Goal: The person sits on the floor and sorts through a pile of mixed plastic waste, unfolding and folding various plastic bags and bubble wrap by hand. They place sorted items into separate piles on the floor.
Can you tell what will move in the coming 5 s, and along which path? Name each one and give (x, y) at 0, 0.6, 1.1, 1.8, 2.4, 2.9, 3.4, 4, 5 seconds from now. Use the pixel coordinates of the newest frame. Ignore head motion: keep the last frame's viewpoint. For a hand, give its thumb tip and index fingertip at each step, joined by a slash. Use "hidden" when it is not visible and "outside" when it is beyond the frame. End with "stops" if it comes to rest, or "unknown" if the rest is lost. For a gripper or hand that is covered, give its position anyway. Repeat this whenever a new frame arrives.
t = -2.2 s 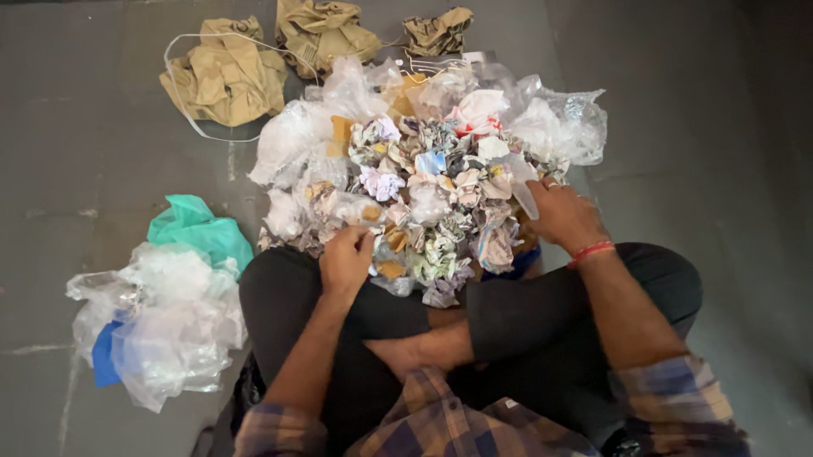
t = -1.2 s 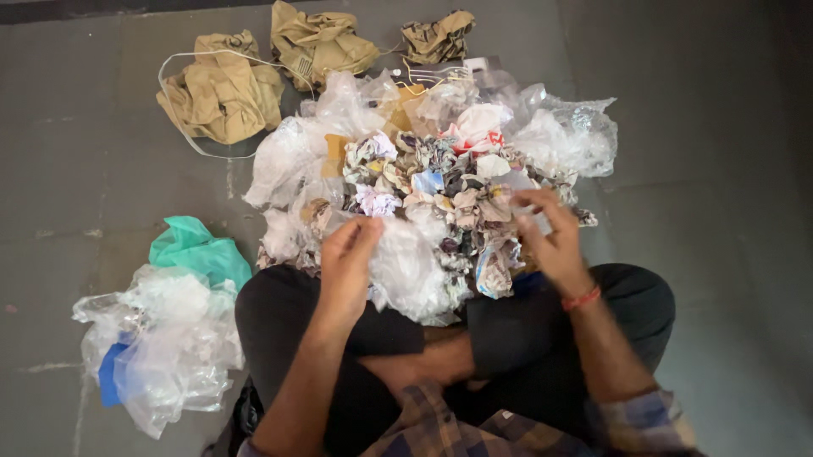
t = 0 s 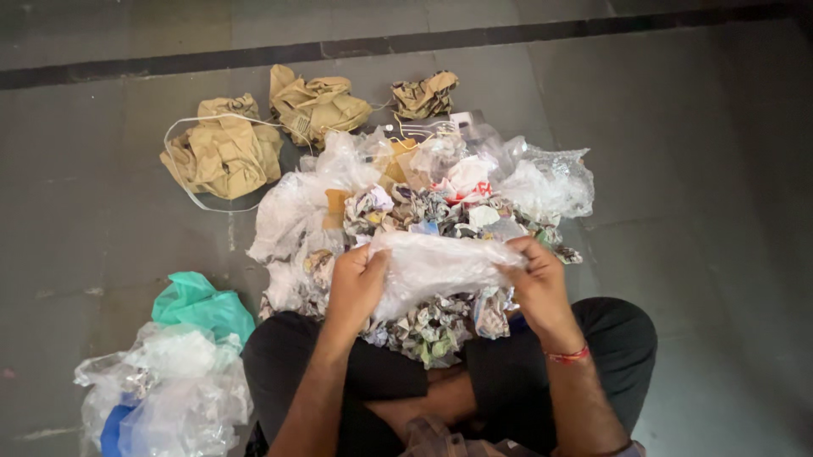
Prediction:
translucent white plastic bag: (442, 267) (444, 262) (437, 265) (461, 287) (444, 249) (416, 268) (456, 314) (445, 294) (453, 294)
left hand: (388, 252)/(398, 253) (380, 251)/(382, 239) (357, 250)/(362, 239) (360, 303)/(379, 286) (379, 256)/(356, 235) (411, 271)/(416, 255) (417, 292)/(424, 284) (434, 290)/(433, 268) (426, 286)/(434, 273)
right hand: (497, 260)/(496, 256) (508, 255)/(491, 242) (524, 255)/(516, 237) (574, 258)/(555, 257) (516, 281)/(516, 269) (439, 329)/(458, 287) (473, 284)/(466, 274) (463, 296)/(466, 241) (498, 303)/(479, 272)

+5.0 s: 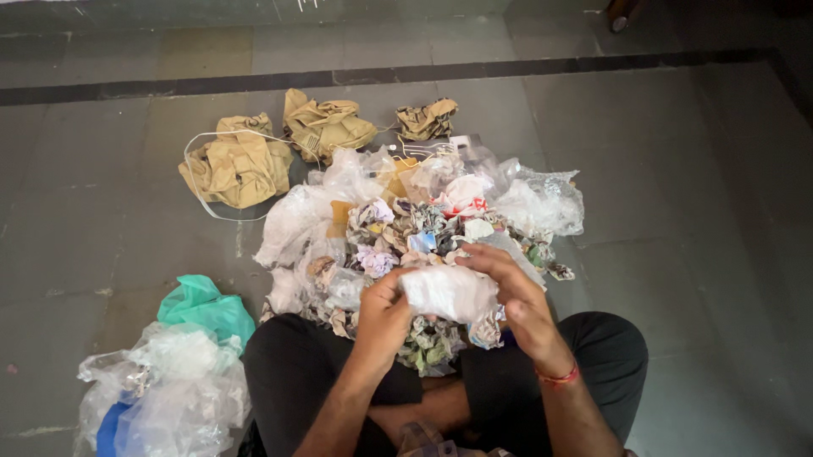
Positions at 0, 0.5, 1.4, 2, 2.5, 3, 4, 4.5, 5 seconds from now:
translucent white plastic bag: (448, 292) (448, 274) (455, 286) (444, 287) (439, 289) (419, 278) (181, 357) (180, 346) (180, 346)
translucent white plastic bag: hidden hidden hidden (421, 265) (421, 265) (421, 265) (421, 265) (421, 276) (447, 316)
left hand: (423, 288)/(431, 275) (439, 313)/(424, 265) (440, 296)/(445, 279) (435, 293)/(438, 279) (426, 303)/(429, 291) (408, 308)/(395, 270) (213, 367)/(194, 359) (344, 330)/(336, 315) (425, 312)/(424, 289)
right hand: (490, 300)/(472, 268) (461, 292)/(462, 273) (463, 291)/(462, 274) (464, 307)/(445, 290) (456, 291)/(455, 281) (447, 294)/(446, 279) (488, 307)/(485, 296) (438, 294)/(437, 285) (467, 291)/(459, 282)

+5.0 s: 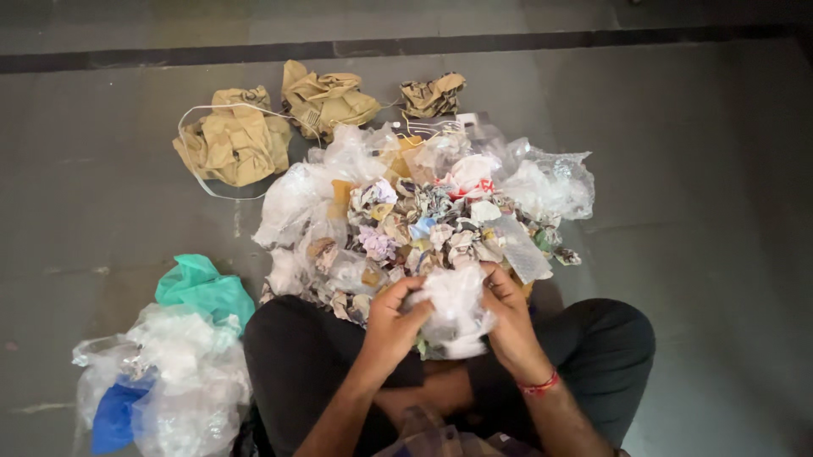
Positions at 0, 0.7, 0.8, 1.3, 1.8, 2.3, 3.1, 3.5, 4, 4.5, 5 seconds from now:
translucent white plastic bag: (453, 308) (441, 271) (440, 275) (455, 280) (434, 257) (437, 265) (438, 284) (439, 302) (431, 288) stops
left hand: (431, 303)/(430, 280) (358, 268)/(377, 276) (363, 269)/(383, 268) (415, 290)/(416, 284) (377, 271)/(401, 263) (375, 280)/(401, 273) (407, 273)/(408, 268) (417, 292)/(415, 275) (419, 287)/(403, 268) (390, 246)/(398, 248) (376, 241)/(395, 258)
right hand: (474, 283)/(467, 273) (499, 275)/(510, 254) (493, 278)/(497, 256) (524, 256)/(524, 261) (457, 294)/(490, 245) (478, 269)/(473, 258) (458, 307)/(465, 272) (497, 260)/(491, 266) (482, 268)/(486, 265) (470, 279)/(477, 254) (492, 278)/(486, 261)

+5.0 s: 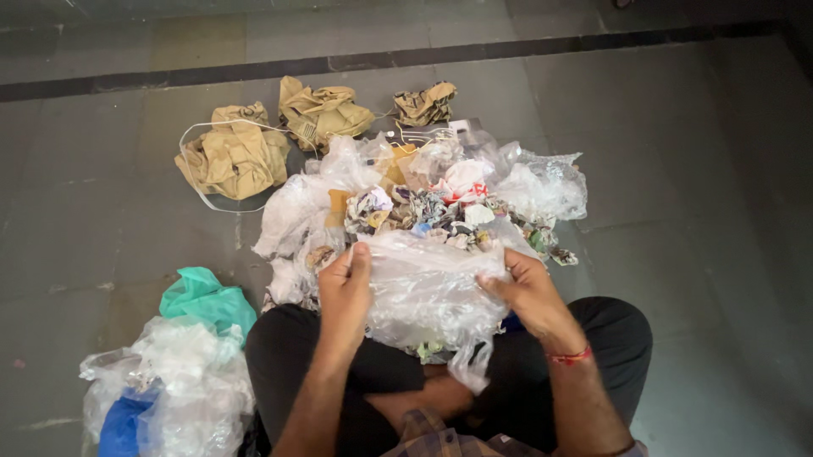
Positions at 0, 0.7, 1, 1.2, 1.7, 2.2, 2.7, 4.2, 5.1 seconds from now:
translucent white plastic bag: (426, 294) (445, 298) (451, 293) (447, 285) (424, 280) (441, 333) (442, 303) (422, 300) (136, 342)
left hand: (364, 248)/(384, 263) (380, 298)/(385, 293) (382, 286)/(394, 281) (380, 278)/(379, 259) (416, 277)/(419, 262) (421, 300)/(424, 289) (429, 297)/(432, 281) (418, 296)/(420, 281) (184, 332)/(167, 316)
right hand: (483, 280)/(476, 264) (546, 271)/(534, 281) (517, 277)/(534, 250) (518, 278)/(517, 257) (418, 375)/(415, 347) (458, 301)/(450, 286) (487, 284)/(474, 246) (439, 299)/(442, 272) (426, 338)/(414, 326)

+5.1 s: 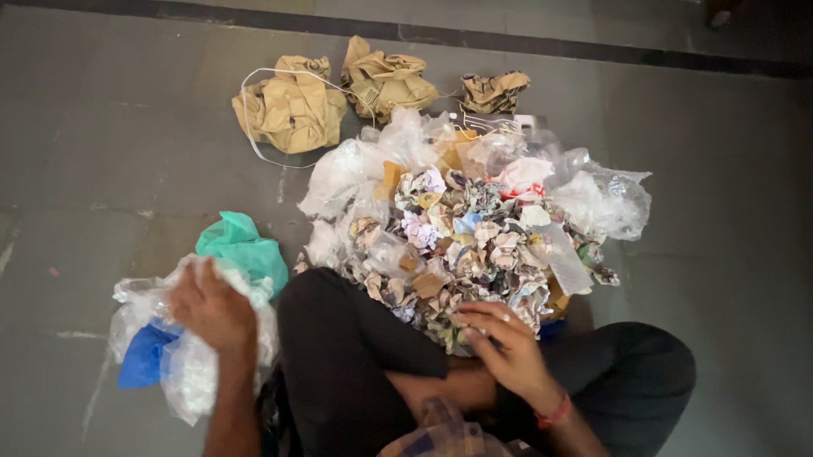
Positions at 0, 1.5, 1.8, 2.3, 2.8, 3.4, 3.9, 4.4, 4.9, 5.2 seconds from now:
translucent white plastic bag: (197, 282) (213, 288) stops
clear plastic carrier bag: (389, 254) (401, 251) (478, 273) (479, 298) (486, 291) (492, 310) (486, 324) (494, 313) (474, 310) (485, 275)
left hand: (222, 279)/(209, 260) (392, 255)/(391, 247) (432, 272)/(420, 267) (426, 268)/(431, 278) (403, 254)/(410, 259) (450, 339)/(464, 323) (448, 311)/(447, 288) (441, 291)/(440, 281) (425, 254)/(434, 266) (443, 272)/(448, 252)
right hand: (467, 331)/(458, 317) (540, 326)/(538, 314) (540, 321)/(542, 295) (529, 296)/(525, 291) (573, 289)/(572, 281) (515, 331)/(522, 299) (513, 337)/(520, 318) (561, 293)/(548, 291) (516, 290)/(506, 290) (534, 250)/(518, 246)

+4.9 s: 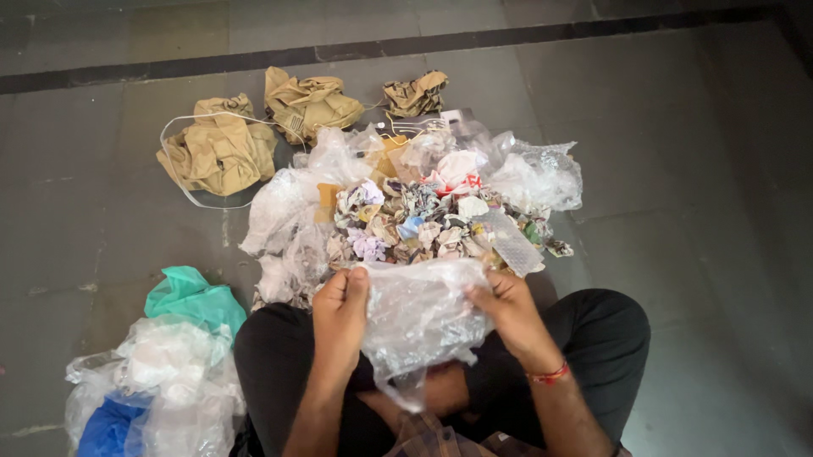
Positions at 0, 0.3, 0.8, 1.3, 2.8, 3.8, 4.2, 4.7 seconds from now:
clear plastic carrier bag: (422, 317) (432, 280) (429, 281) (430, 287) (443, 269) (452, 287) (453, 286) (455, 276)
left hand: (365, 271)/(378, 281) (393, 285)/(396, 264) (387, 290)/(386, 269) (360, 277)/(378, 277) (425, 275)/(428, 264) (423, 273)/(433, 262) (442, 289)/(438, 268) (421, 280)/(440, 257)
right hand: (467, 288)/(458, 289) (479, 245)/(463, 243) (469, 273)/(475, 271) (494, 288)/(472, 283) (455, 282)/(474, 258) (492, 284)/(465, 276) (487, 279)/(480, 237) (482, 280)/(467, 268)

